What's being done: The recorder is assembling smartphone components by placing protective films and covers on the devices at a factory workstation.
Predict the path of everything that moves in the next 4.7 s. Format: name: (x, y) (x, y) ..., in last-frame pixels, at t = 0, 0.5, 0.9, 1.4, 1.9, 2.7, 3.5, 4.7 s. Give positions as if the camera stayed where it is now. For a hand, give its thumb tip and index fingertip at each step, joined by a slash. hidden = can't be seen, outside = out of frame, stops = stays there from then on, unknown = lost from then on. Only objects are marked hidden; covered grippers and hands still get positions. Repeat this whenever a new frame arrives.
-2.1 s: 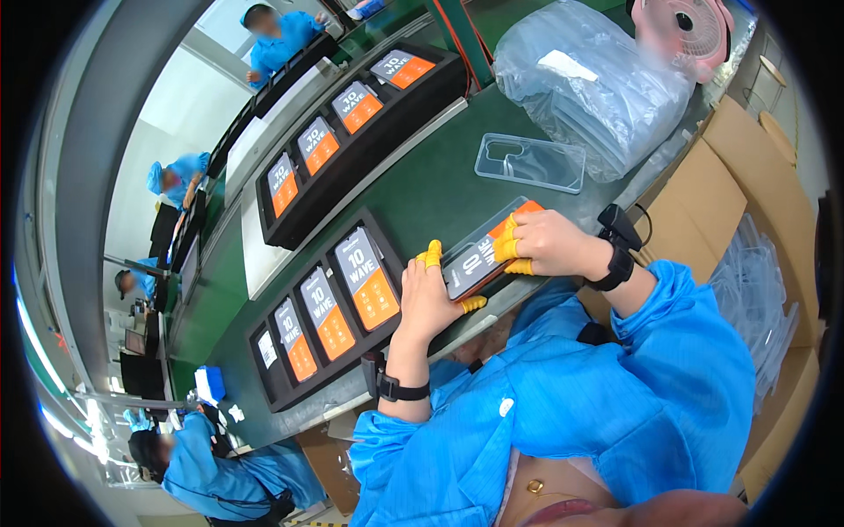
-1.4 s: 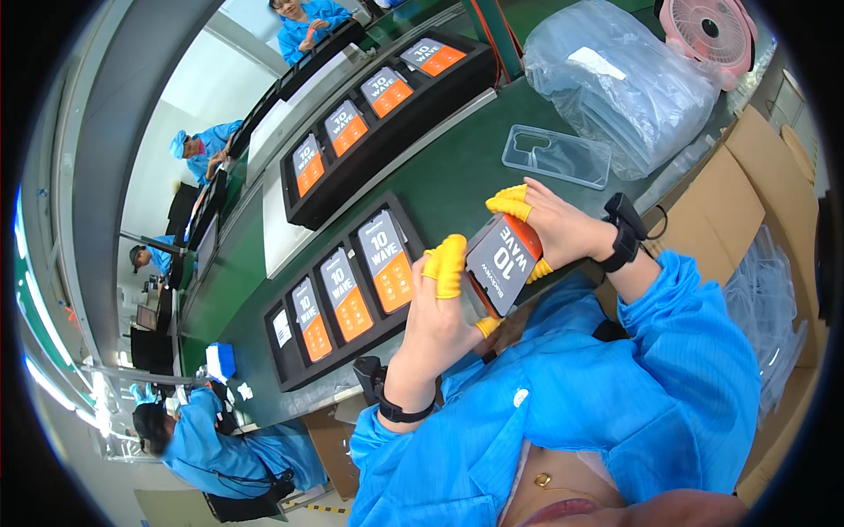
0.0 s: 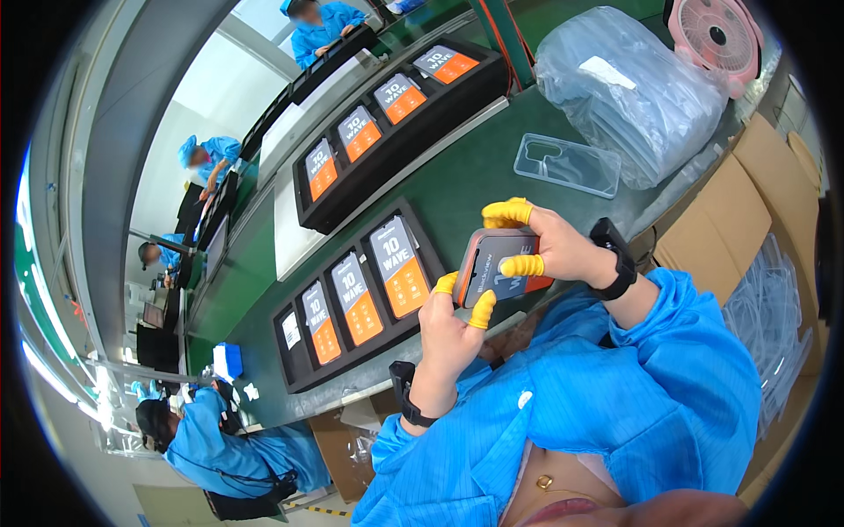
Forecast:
smartphone with 10 WAVE film in a clear case: (501, 266) (502, 257) (505, 250) (477, 251) (273, 351) (304, 171) stops
black foam tray of 10 WAVE phones: (356, 298) (356, 298) (356, 298) (356, 298) (356, 298) (352, 301) (373, 117) (371, 109)
left hand: (487, 294)/(465, 278) (476, 278)/(452, 272) (538, 323)/(515, 272) (483, 310)/(481, 300) (273, 368)/(280, 363) (287, 372)/(296, 370) (283, 208)/(292, 220) (505, 216)/(492, 218)
right hand: (506, 259)/(495, 224) (515, 265)/(522, 233) (518, 265)/(509, 242) (482, 272)/(484, 243) (537, 252)/(539, 231) (437, 280)/(456, 243) (478, 47)/(480, 36) (564, 70)/(575, 53)

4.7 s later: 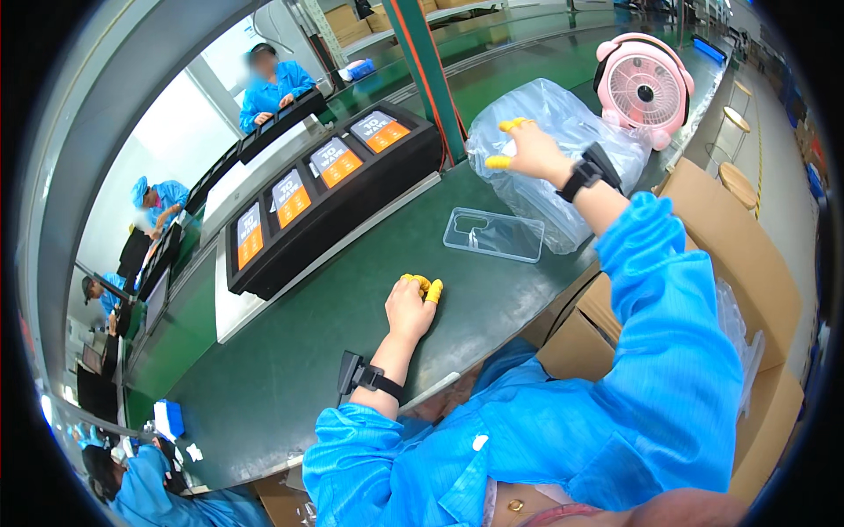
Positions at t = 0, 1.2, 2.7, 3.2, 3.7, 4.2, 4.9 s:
plastic bag of clear phone cases: (557, 158) (551, 168) (543, 178) (546, 173) (552, 171) (543, 178) (543, 178)
clear phone case: (493, 235) (493, 235) (493, 235) (493, 235) (493, 235) (486, 242) (510, 256)
left hand: (437, 286)/(425, 287) (430, 285)/(421, 287) (425, 289)/(416, 294) (425, 285)/(419, 287) (434, 283)/(426, 287) (397, 276)/(394, 268) (428, 284)/(420, 282)
right hand: (494, 147)/(505, 130) (520, 128)/(515, 124) (515, 112)/(527, 108) (566, 66)/(556, 71) (567, 194)/(574, 165) (477, 266)/(481, 243) (509, 248)/(504, 239)

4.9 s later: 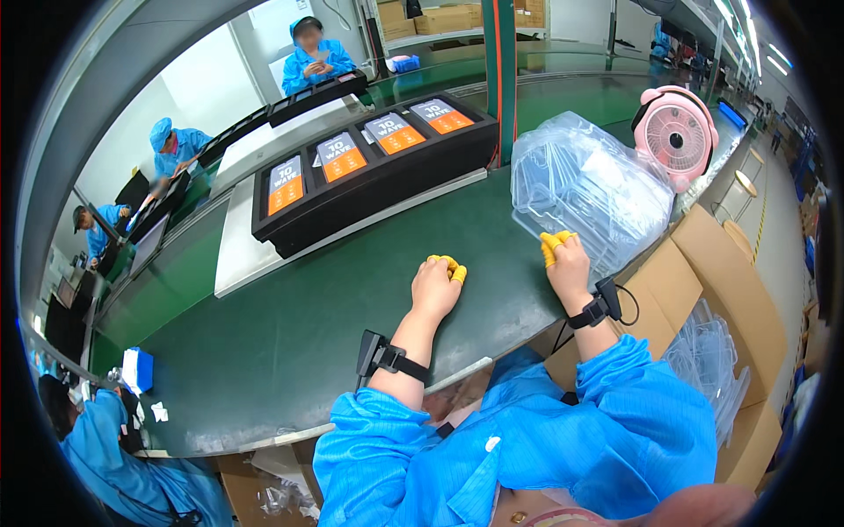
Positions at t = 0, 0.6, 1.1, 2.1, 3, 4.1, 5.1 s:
clear phone case: (564, 245) (536, 229) (536, 229) (536, 229) (511, 257) (540, 244) (540, 244)
left hand: (460, 271)/(451, 268) (459, 270)/(451, 267) (459, 272)/(452, 269) (454, 271)/(448, 267) (459, 269)/(447, 266) (439, 324)/(463, 293) (459, 363)/(408, 328)
right hand: (544, 249)/(541, 239) (533, 196)/(539, 177) (522, 197)/(537, 169) (544, 198)/(544, 198) (509, 260)/(513, 219) (492, 325)/(492, 292) (464, 356)/(461, 346)

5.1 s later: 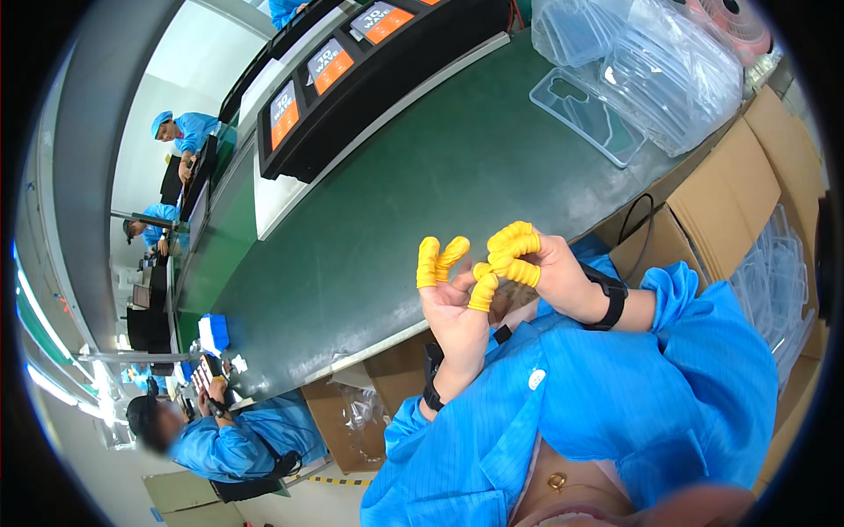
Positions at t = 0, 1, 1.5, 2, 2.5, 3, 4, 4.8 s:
left hand: (494, 278)/(433, 240) (479, 290)/(456, 272) (460, 295)/(431, 273) (312, 224)/(300, 212) (264, 160)/(257, 162) (259, 190)/(255, 188) (454, 309)/(442, 238) (486, 291)/(435, 231)
right hand: (499, 270)/(495, 258) (507, 269)/(506, 259) (507, 274)/(507, 268) (518, 166)/(522, 156) (474, 249)/(471, 245) (467, 247)/(473, 236) (507, 253)/(499, 244) (504, 306)/(500, 286)

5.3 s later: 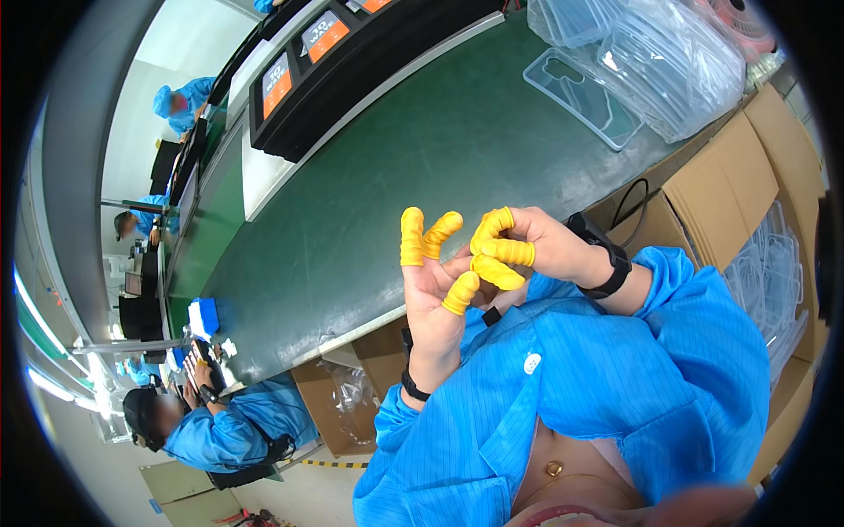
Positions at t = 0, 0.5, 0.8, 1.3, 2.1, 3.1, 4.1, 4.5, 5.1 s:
left hand: (476, 277)/(407, 211) (489, 299)/(422, 212) (488, 327)/(439, 221) (411, 352)/(437, 266) (399, 356)/(439, 213) (403, 308)/(443, 208) (328, 320)/(387, 219) (320, 282)/(369, 227) (476, 263)/(468, 246)
right hand: (487, 248)/(475, 245) (496, 272)/(490, 270) (496, 300)/(492, 269) (495, 284)/(492, 271) (478, 247)/(474, 236) (478, 265)/(471, 256) (448, 278)/(441, 265) (483, 247)/(451, 220) (510, 218)/(460, 217)

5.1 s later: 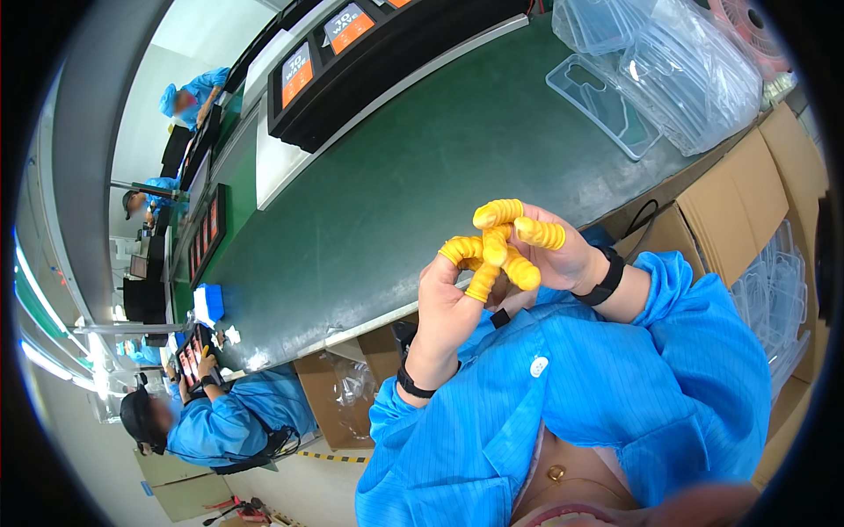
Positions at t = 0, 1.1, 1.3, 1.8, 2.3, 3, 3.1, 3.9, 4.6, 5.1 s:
clear phone case: (604, 107) (604, 107) (604, 107) (604, 107) (604, 107) (604, 107) (604, 107) (586, 173) (546, 178) (544, 198)
black foam tray of orange phones: (207, 235) (207, 235) (207, 235) (207, 235) (215, 211) (253, 237) (260, 248) (323, 239) (319, 235) (319, 247)
left hand: (491, 263)/(483, 246) (281, 226)/(267, 238) (269, 236)/(248, 249) (244, 213)/(223, 217) (248, 205)/(236, 212) (299, 290)/(284, 297) (317, 298)/(299, 304) (421, 223)/(406, 224) (441, 230)/(431, 207) (416, 224)/(373, 227)
right hand: (529, 221)/(479, 216) (553, 215)/(559, 200) (541, 214)/(559, 211) (576, 202)/(592, 221) (561, 208)/(580, 226) (499, 258)/(504, 250) (499, 256)/(501, 245) (609, 154)/(600, 157) (573, 211)/(566, 203) (577, 161)/(572, 148)

